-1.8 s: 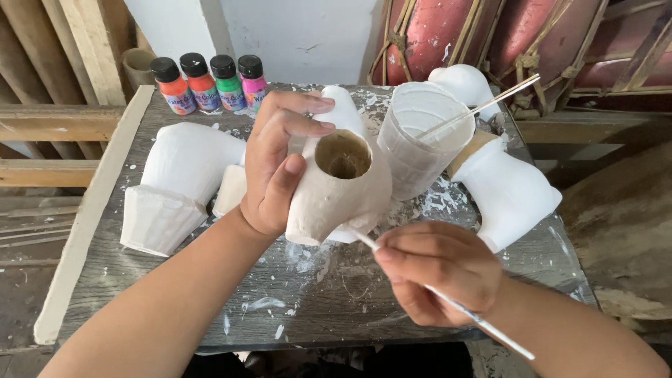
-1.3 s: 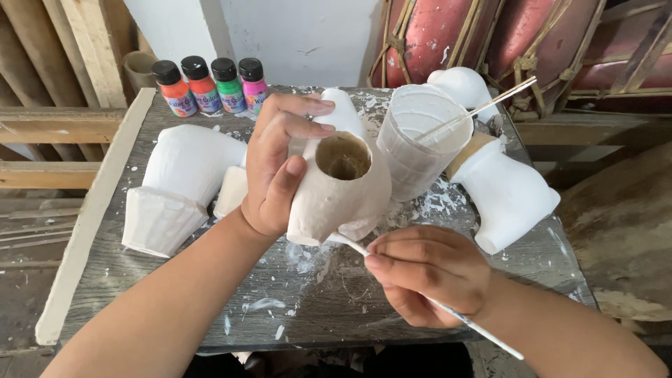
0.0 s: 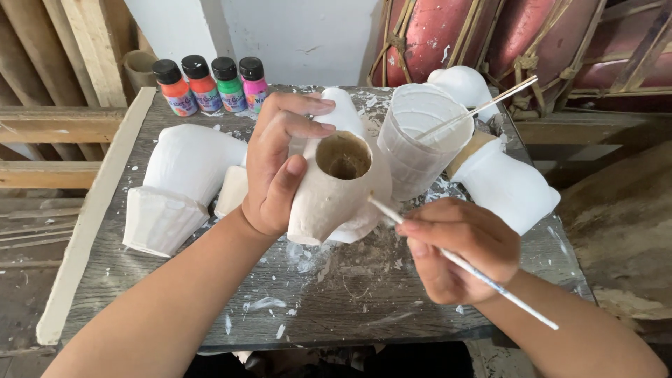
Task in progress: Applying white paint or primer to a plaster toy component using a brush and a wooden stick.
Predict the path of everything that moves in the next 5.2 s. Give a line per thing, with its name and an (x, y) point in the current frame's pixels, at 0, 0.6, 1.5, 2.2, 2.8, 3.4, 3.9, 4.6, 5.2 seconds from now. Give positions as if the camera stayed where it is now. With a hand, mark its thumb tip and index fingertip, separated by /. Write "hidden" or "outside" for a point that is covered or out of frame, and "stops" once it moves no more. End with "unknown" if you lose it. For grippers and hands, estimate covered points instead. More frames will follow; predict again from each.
thin white paintbrush: (463, 264) (470, 252) (463, 261) (448, 230) (440, 272) (451, 257) (483, 209) (460, 128) (504, 115)
right hand: (417, 235)/(410, 239) (422, 236)/(417, 233) (417, 235)/(409, 245) (398, 231)/(392, 229) (397, 240)/(396, 241) (416, 228)/(412, 227) (449, 188)/(477, 161) (449, 126)/(468, 123) (503, 105)/(501, 106)

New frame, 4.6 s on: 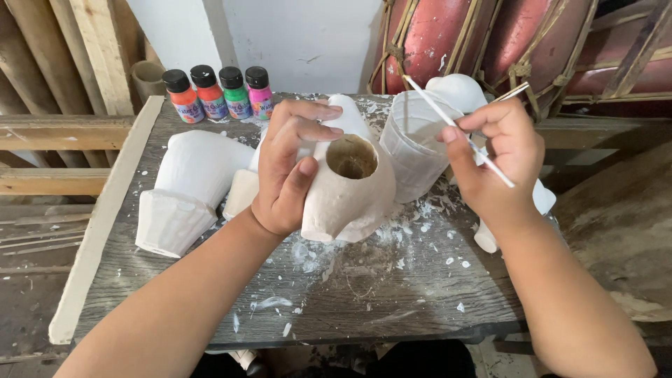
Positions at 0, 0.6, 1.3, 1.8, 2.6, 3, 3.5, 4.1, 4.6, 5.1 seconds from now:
thin white paintbrush: (459, 131) (500, 119) (453, 130) (457, 131) (451, 128) (451, 116) (454, 119) (452, 115) (457, 116) (488, 113)
right hand: (449, 130)/(466, 127) (499, 109)/(497, 111) (429, 138)/(423, 133) (424, 135)/(417, 135) (429, 126)/(431, 117) (429, 128)/(424, 130) (429, 136)/(425, 127) (429, 129)/(427, 125) (467, 103)/(465, 98) (585, 78)/(577, 81)

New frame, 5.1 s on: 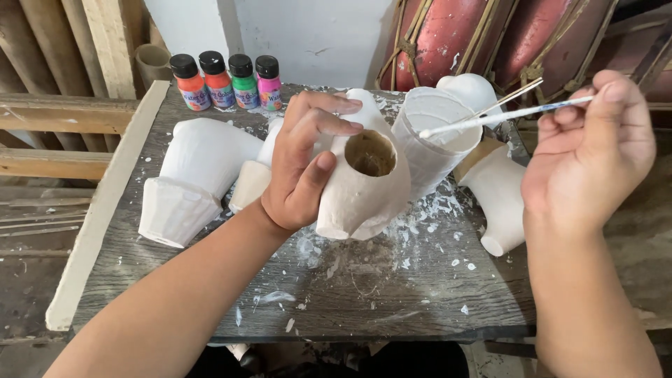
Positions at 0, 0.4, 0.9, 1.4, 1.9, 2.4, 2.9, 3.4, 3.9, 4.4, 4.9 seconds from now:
white hollow plaster toy torso: (364, 183) (367, 181) (370, 182) (368, 182) (369, 181) (363, 178) (354, 169) (356, 175) (363, 178) stops
thin white paintbrush: (508, 116) (483, 181) (491, 179) (481, 195) (496, 176) (515, 187) (526, 196) (518, 196) (509, 196) (503, 200) (507, 193)
left hand: (326, 155)/(357, 134) (327, 154)/(356, 134) (330, 156)/(358, 134) (327, 154)/(357, 134) (329, 154)/(357, 133) (321, 151)/(347, 133) (296, 119)/(340, 126) (289, 121)/(343, 131) (300, 135)/(346, 135) stops
right hand: (613, 85)/(603, 87) (590, 134)/(577, 130) (578, 121)/(557, 119) (522, 150)/(502, 148) (505, 165)/(494, 148) (483, 177)/(500, 175) (470, 185)/(473, 176) (463, 187)/(463, 179) (460, 182)/(461, 176) (451, 186)/(449, 178) (458, 181)/(452, 172)

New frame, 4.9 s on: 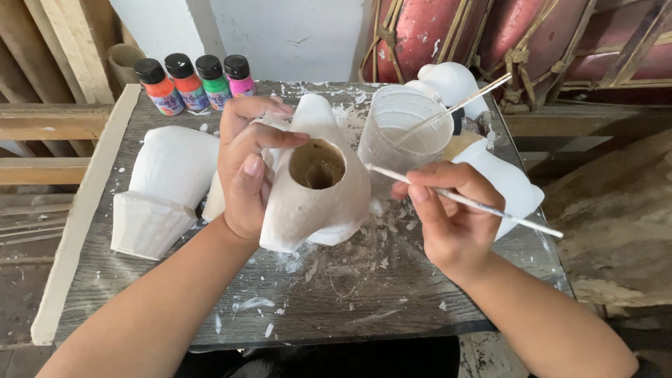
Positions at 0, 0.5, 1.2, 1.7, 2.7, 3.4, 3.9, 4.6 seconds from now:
thin white paintbrush: (464, 201) (461, 207) (456, 238) (446, 245) (425, 260) (416, 284) (408, 283) (420, 262)
left hand: (246, 156)/(301, 145) (250, 155)/(302, 145) (253, 155)/(302, 145) stops
right hand: (416, 189)/(410, 180) (407, 200)/(402, 190) (404, 228)/(404, 227) (400, 234)/(396, 234) (379, 241)/(376, 238) (370, 249)/(361, 252) (365, 258)/(355, 250) (384, 234)/(380, 231)

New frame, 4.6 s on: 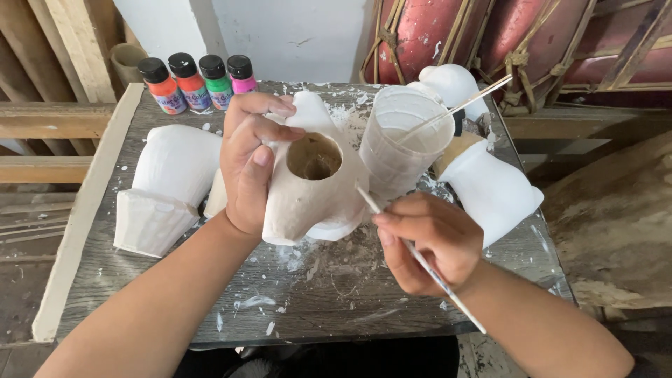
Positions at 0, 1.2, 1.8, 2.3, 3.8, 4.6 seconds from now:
thin white paintbrush: (421, 259) (417, 285) (444, 261) (428, 267) (416, 275) (417, 273)
right hand: (385, 232)/(382, 229) (372, 259)/(368, 254) (403, 228)/(399, 223) (386, 232)/(384, 241) (378, 244)/(372, 252) (385, 241)/(380, 252)

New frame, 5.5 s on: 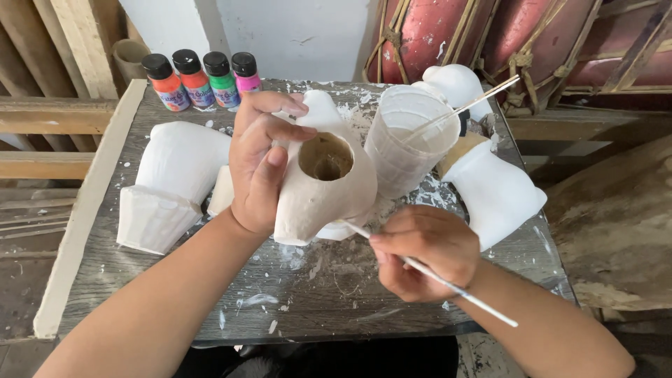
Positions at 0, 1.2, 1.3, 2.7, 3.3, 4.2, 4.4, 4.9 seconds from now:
thin white paintbrush: (430, 273) (416, 284) (412, 280) (433, 277) (447, 275) (407, 284) (439, 269) (447, 266)
right hand: (380, 243)/(376, 248) (376, 253)/(367, 255) (367, 255)/(361, 249) (386, 241)/(381, 246) (406, 245)/(391, 246) (368, 267)/(359, 253) (405, 238)/(390, 239) (404, 235)/(392, 240)

